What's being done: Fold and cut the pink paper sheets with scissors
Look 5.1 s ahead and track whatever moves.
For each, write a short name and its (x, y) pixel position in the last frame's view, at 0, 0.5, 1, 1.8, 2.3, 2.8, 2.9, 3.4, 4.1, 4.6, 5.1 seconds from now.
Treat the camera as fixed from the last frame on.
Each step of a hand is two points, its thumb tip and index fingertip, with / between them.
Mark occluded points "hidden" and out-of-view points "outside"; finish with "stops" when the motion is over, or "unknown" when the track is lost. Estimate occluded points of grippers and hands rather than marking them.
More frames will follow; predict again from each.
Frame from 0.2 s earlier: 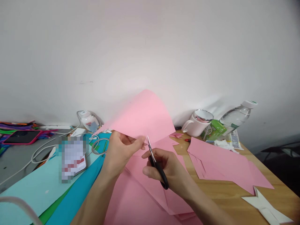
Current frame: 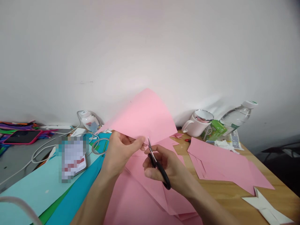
right hand: (142, 179)/(147, 158) (142, 173)/(146, 159) (142, 168)/(148, 162) (143, 178)/(147, 159) (142, 174)/(146, 160) (144, 170)/(146, 162) (144, 169)/(146, 162) (144, 167)/(147, 162) (142, 174)/(153, 163) (142, 172)/(154, 165) (141, 170)/(153, 163)

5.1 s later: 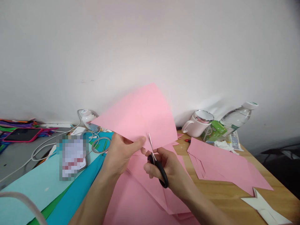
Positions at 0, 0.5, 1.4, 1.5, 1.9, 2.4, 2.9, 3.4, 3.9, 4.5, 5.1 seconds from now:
left hand: (146, 138)/(144, 143) (145, 139)/(143, 143) (149, 143)/(148, 146) (149, 144)/(148, 148) (148, 143)/(148, 144) (149, 144)/(146, 149) (147, 132)/(141, 119) (143, 134)/(138, 124) (144, 134)/(133, 117) (143, 135)/(137, 121) (144, 134)/(132, 115)
right hand: (141, 169)/(153, 162) (141, 167)/(148, 159) (144, 170)/(152, 166) (144, 170)/(154, 167) (144, 169)/(161, 171) (144, 167)/(158, 172) (143, 174)/(155, 170) (143, 173)/(144, 162) (140, 172)/(152, 169) (146, 167)/(150, 168) (146, 166)/(151, 171)

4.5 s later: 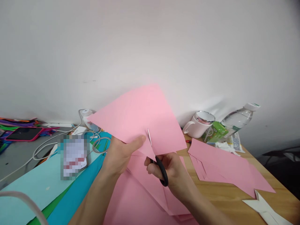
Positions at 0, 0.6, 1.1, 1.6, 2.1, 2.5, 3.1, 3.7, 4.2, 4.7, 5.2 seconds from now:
large pointed pink paper sheet: (143, 119) (143, 121) (143, 120) (140, 121) (141, 122) (141, 122) (141, 123) (140, 122) (143, 121) (138, 123) (136, 121)
left hand: (145, 135)/(139, 122) (145, 134)/(134, 115) (146, 134)/(133, 114) (144, 131)/(130, 112) (145, 134)/(130, 114) (145, 135)/(133, 115) (145, 134)/(135, 115) (146, 134)/(136, 116) (147, 134)/(134, 114) (141, 128)/(127, 111) (143, 132)/(126, 111)
right hand: (148, 167)/(151, 168) (148, 167)/(152, 171) (147, 164)/(152, 172) (143, 168)/(148, 155) (142, 164)/(147, 152) (142, 167)/(148, 154) (142, 163)/(154, 165) (142, 164)/(153, 167) (144, 162)/(147, 152) (143, 165)/(148, 142) (145, 166)/(148, 150)

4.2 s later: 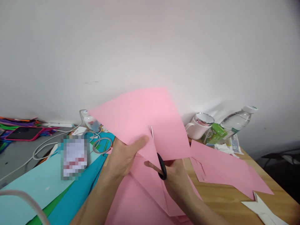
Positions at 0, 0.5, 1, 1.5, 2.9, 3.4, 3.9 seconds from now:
large pointed pink paper sheet: (144, 122) (139, 124) (137, 122) (138, 123) (140, 125) stops
left hand: (148, 134)/(136, 114) (142, 129)/(129, 111) (145, 133)/(127, 112) (146, 134)/(127, 113) (147, 135)/(128, 116) unknown
right hand: (144, 162)/(147, 153) (143, 165)/(149, 142) (146, 165)/(148, 151) (147, 161)/(147, 149) (149, 164)/(149, 161) (149, 161)/(148, 159) (148, 162)/(147, 153)

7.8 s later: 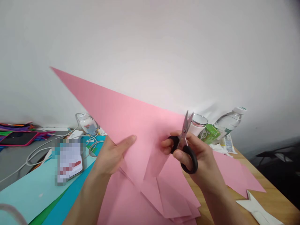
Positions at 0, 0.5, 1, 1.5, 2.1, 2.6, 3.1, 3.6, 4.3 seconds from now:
black-handled scissors: (183, 143) (157, 165) (163, 158) stops
large pointed pink paper sheet: (134, 127) (129, 120) (133, 124) (132, 124) (131, 125) (128, 129) (134, 124) (132, 123) (131, 124)
left hand: (136, 134)/(128, 118) (126, 125)/(118, 116) (134, 135)/(120, 122) (134, 136)/(120, 123) (133, 137)/(119, 124) (133, 139)/(119, 131) (134, 136)/(128, 128) (136, 134)/(126, 124) (132, 135)/(128, 128)
right hand: (172, 150)/(171, 137) (148, 182)/(145, 161) (152, 169)/(151, 157) (150, 167)/(150, 156) (152, 168)/(149, 157) (154, 169)/(148, 157) (150, 169)/(150, 155) (151, 166)/(150, 154) (151, 168)/(152, 160)

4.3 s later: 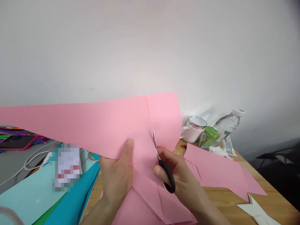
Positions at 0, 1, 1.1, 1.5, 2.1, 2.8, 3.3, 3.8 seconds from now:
black-handled scissors: (160, 162) (159, 161) (159, 161) (161, 161) (163, 160) (163, 159) (165, 159) (165, 158)
large pointed pink paper sheet: (130, 128) (130, 128) (130, 128) (136, 130) (135, 130) (135, 129) (140, 131) (140, 131)
left hand: (131, 139)/(127, 132) (133, 139)/(127, 131) (133, 139)/(127, 131) (135, 139)/(127, 128) (137, 140)/(133, 133) (138, 139)/(134, 134) (141, 141)/(129, 128) (140, 140)/(129, 127)
right hand: (149, 173)/(150, 164) (146, 171)/(149, 163) (146, 172)/(149, 163) (149, 170)/(150, 158) (151, 167)/(152, 158) (151, 166)/(157, 163) (152, 166)/(154, 155) (152, 165)/(155, 156)

